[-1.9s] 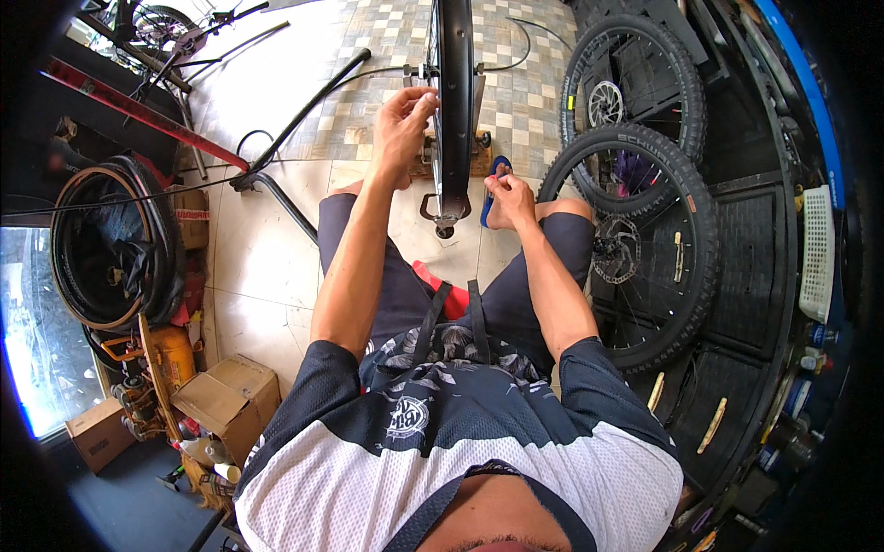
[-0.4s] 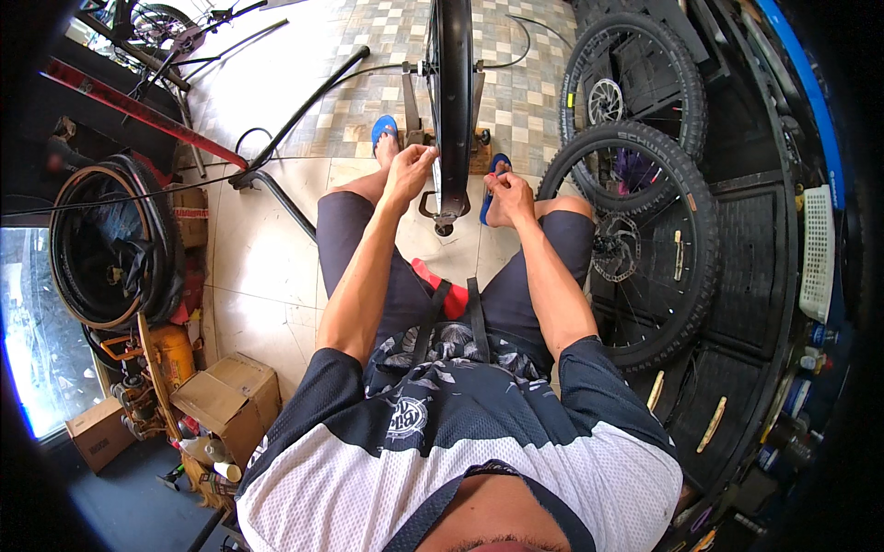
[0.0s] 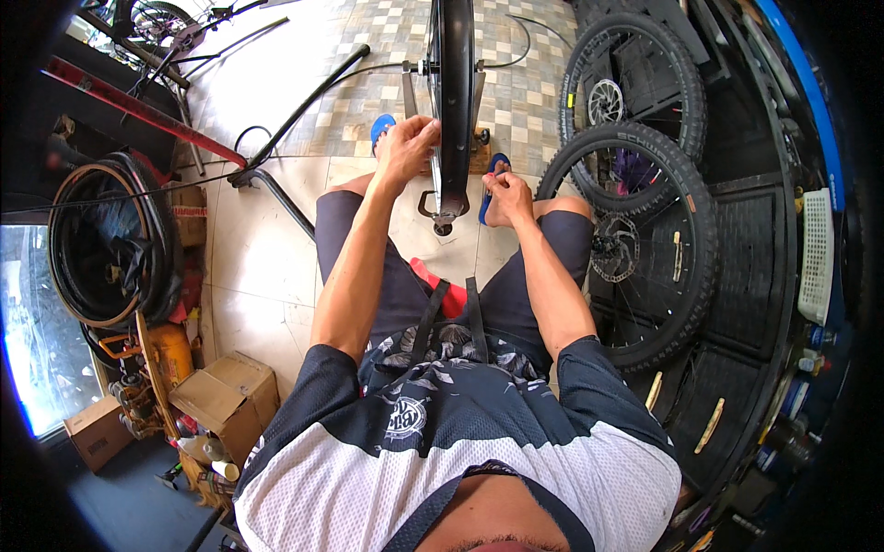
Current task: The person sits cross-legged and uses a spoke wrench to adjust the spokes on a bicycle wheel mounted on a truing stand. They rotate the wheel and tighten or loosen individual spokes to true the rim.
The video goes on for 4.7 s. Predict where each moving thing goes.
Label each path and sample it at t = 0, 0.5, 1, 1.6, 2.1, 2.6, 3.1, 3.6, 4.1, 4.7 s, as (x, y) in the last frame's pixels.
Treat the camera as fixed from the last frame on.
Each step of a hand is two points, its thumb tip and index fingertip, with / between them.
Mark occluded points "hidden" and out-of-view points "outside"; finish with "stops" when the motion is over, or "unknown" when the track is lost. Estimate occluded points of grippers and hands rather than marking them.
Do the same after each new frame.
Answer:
left hand: (434, 122)/(442, 134) (423, 116)/(425, 116) (428, 137)/(438, 147) (425, 80)/(425, 73) (434, 147)/(437, 159) (432, 100)/(439, 109) (435, 143)/(434, 152) (434, 99)/(437, 99) (434, 145)/(433, 148) (432, 108)/(438, 122)

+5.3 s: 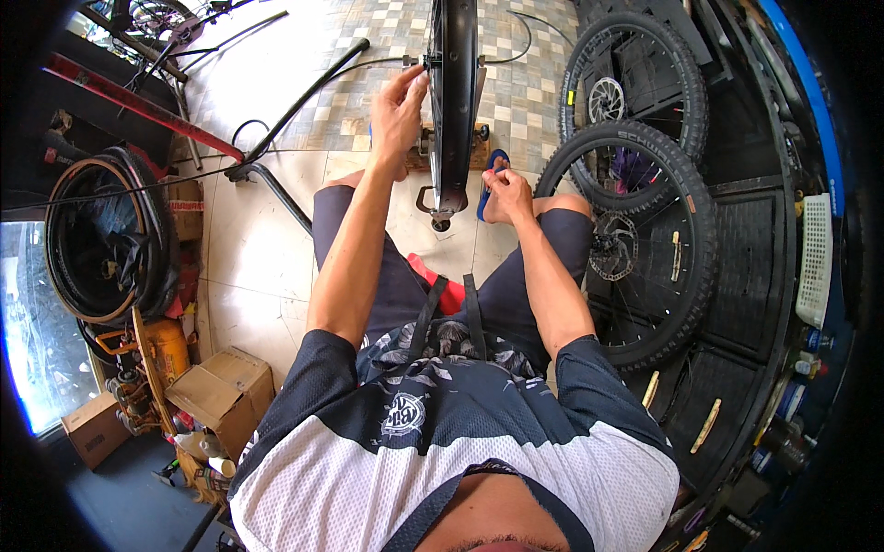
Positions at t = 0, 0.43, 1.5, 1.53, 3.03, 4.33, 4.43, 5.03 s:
black bicycle wheel without tire: (456, 87) (457, 87) (457, 87) (457, 88) (457, 88) (452, 90) (447, 89) (436, 88)
small red spoke wrench: (501, 178) (501, 178) (500, 178) (500, 179) (499, 178) (483, 176) (479, 174) (454, 173)
left hand: (423, 83)/(423, 75) (437, 149)/(440, 166) (432, 123)/(430, 125) (435, 124)/(431, 125) (437, 133)/(434, 128) (437, 135)/(432, 124) stops
right hand: (484, 174)/(493, 184) (483, 174)/(493, 184) (483, 175)/(492, 185) (483, 176)/(492, 185) (483, 175)/(492, 184) (483, 166)/(481, 181) (479, 164)/(477, 175) (450, 176)/(457, 179)

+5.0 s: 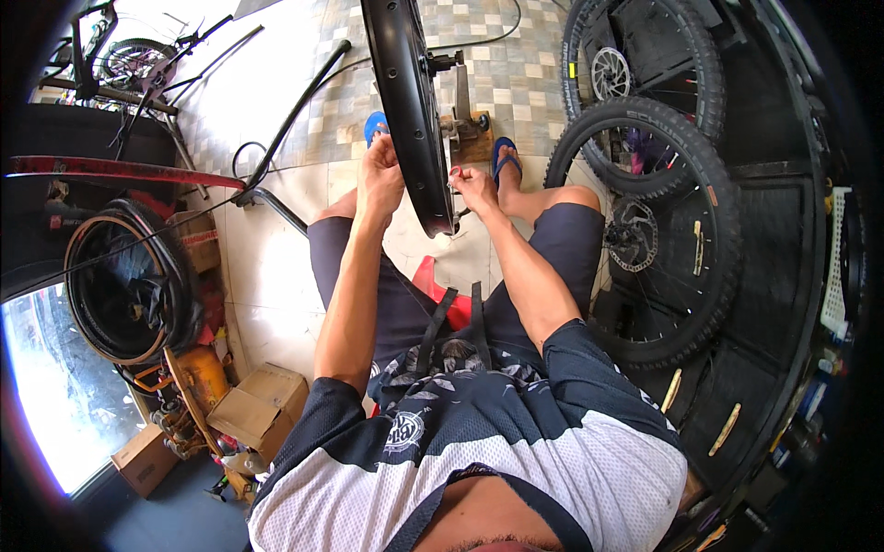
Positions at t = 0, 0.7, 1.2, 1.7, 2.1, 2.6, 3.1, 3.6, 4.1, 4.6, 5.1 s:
black bicycle wheel without tire: (412, 99) (441, 99) (445, 98) (445, 96) (448, 97) (442, 96) (438, 96) (440, 95) (439, 95) (436, 98) (430, 107)
small red spoke wrench: (454, 174) (450, 177) (447, 180) (448, 183) (448, 182) (464, 167) (481, 151) (489, 157) (488, 162) (482, 169) (481, 173)
left hand: (418, 152)/(413, 137) (425, 154)/(416, 137) (426, 156)/(417, 138) (426, 152)/(418, 133) (425, 152)/(419, 132) (425, 148)/(416, 130) (430, 160)/(420, 149) (432, 171)/(421, 163) (431, 173)/(419, 165) (428, 166)/(417, 161) (405, 117)/(400, 118)
right hand: (451, 178)/(459, 179) (447, 179)/(452, 182) (449, 177)/(453, 174) (449, 180)/(449, 175) (450, 171)/(452, 168) (451, 165)/(458, 161) (478, 153)/(482, 151) (485, 161)/(492, 158) (484, 166)/(491, 164) (480, 170)/(486, 169) (479, 175)/(486, 172)

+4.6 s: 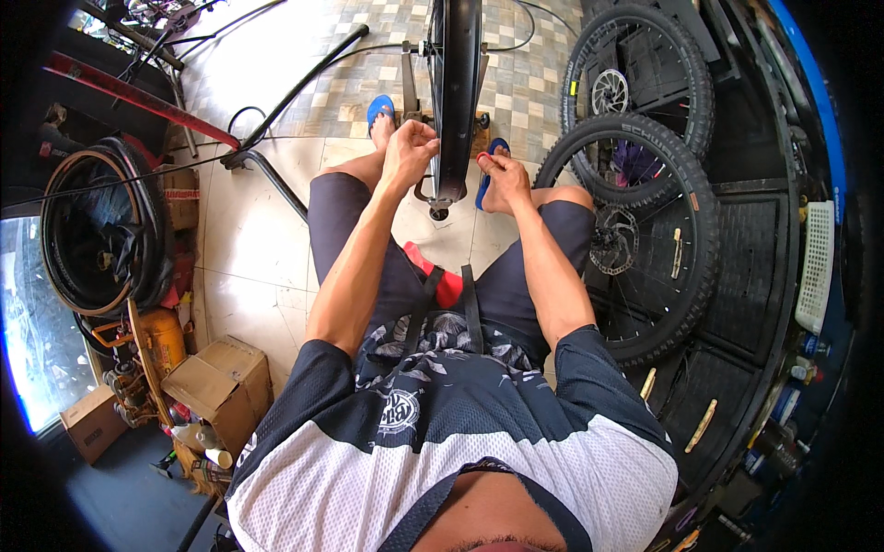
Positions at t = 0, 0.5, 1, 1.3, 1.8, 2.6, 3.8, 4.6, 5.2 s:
left hand: (437, 141)/(428, 135) (432, 85)/(426, 86) (432, 142)/(431, 151) (435, 125)/(433, 135) (427, 123)/(423, 126) (425, 92)/(426, 94) (428, 123)/(427, 126) (425, 123)/(422, 123) (433, 96)/(440, 101)

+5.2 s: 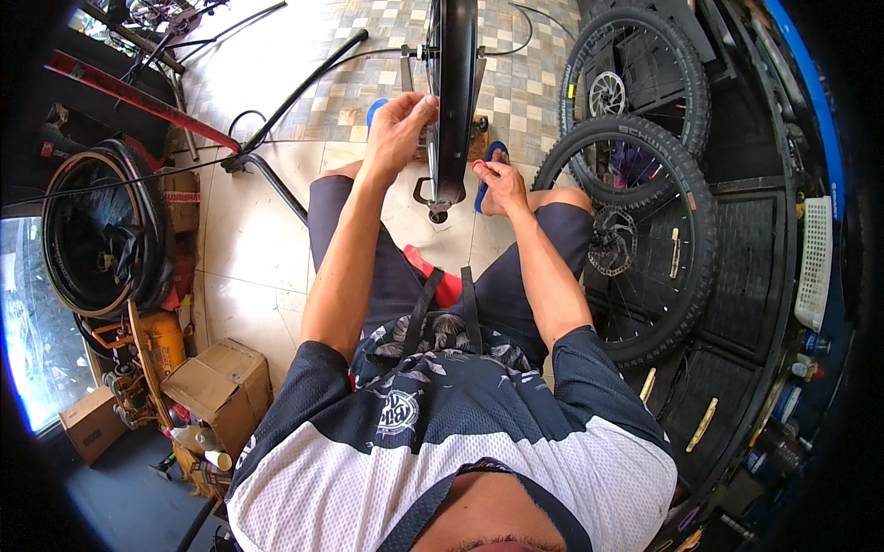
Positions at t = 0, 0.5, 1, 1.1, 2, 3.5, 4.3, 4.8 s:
left hand: (431, 98)/(439, 104) (433, 137)/(435, 147) (413, 90)/(420, 92) (423, 118)/(424, 121) (433, 139)/(432, 150) (419, 116)/(421, 124) (410, 105)/(419, 116) (424, 91)/(434, 108)

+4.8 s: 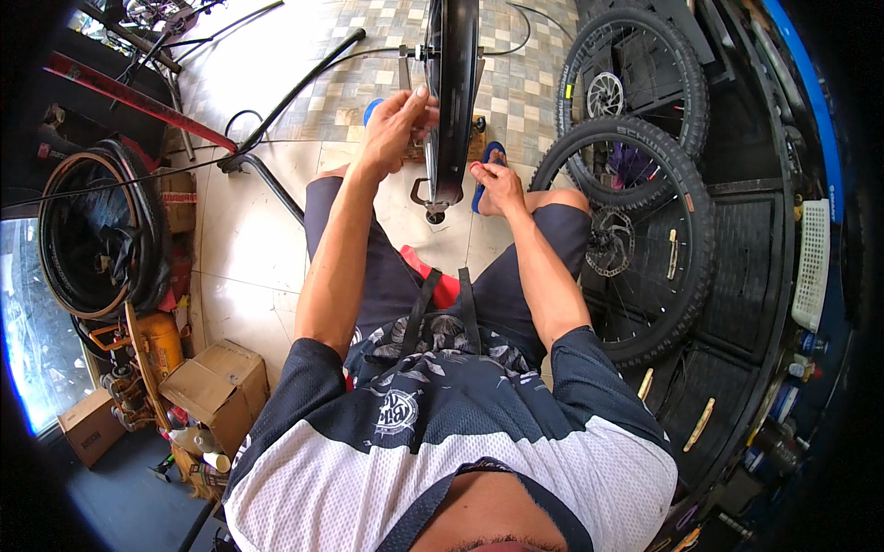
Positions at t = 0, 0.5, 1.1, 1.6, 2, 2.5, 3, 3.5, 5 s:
left hand: (423, 92)/(432, 109) (429, 132)/(437, 149) (421, 126)/(423, 138) (417, 91)/(426, 102) (426, 131)/(427, 150) (410, 90)/(417, 101) (429, 109)/(433, 126) (421, 127)/(422, 143) (417, 126)/(422, 141)
right hand: (474, 168)/(478, 168) (476, 169)/(479, 169) (473, 168)/(476, 182) stops

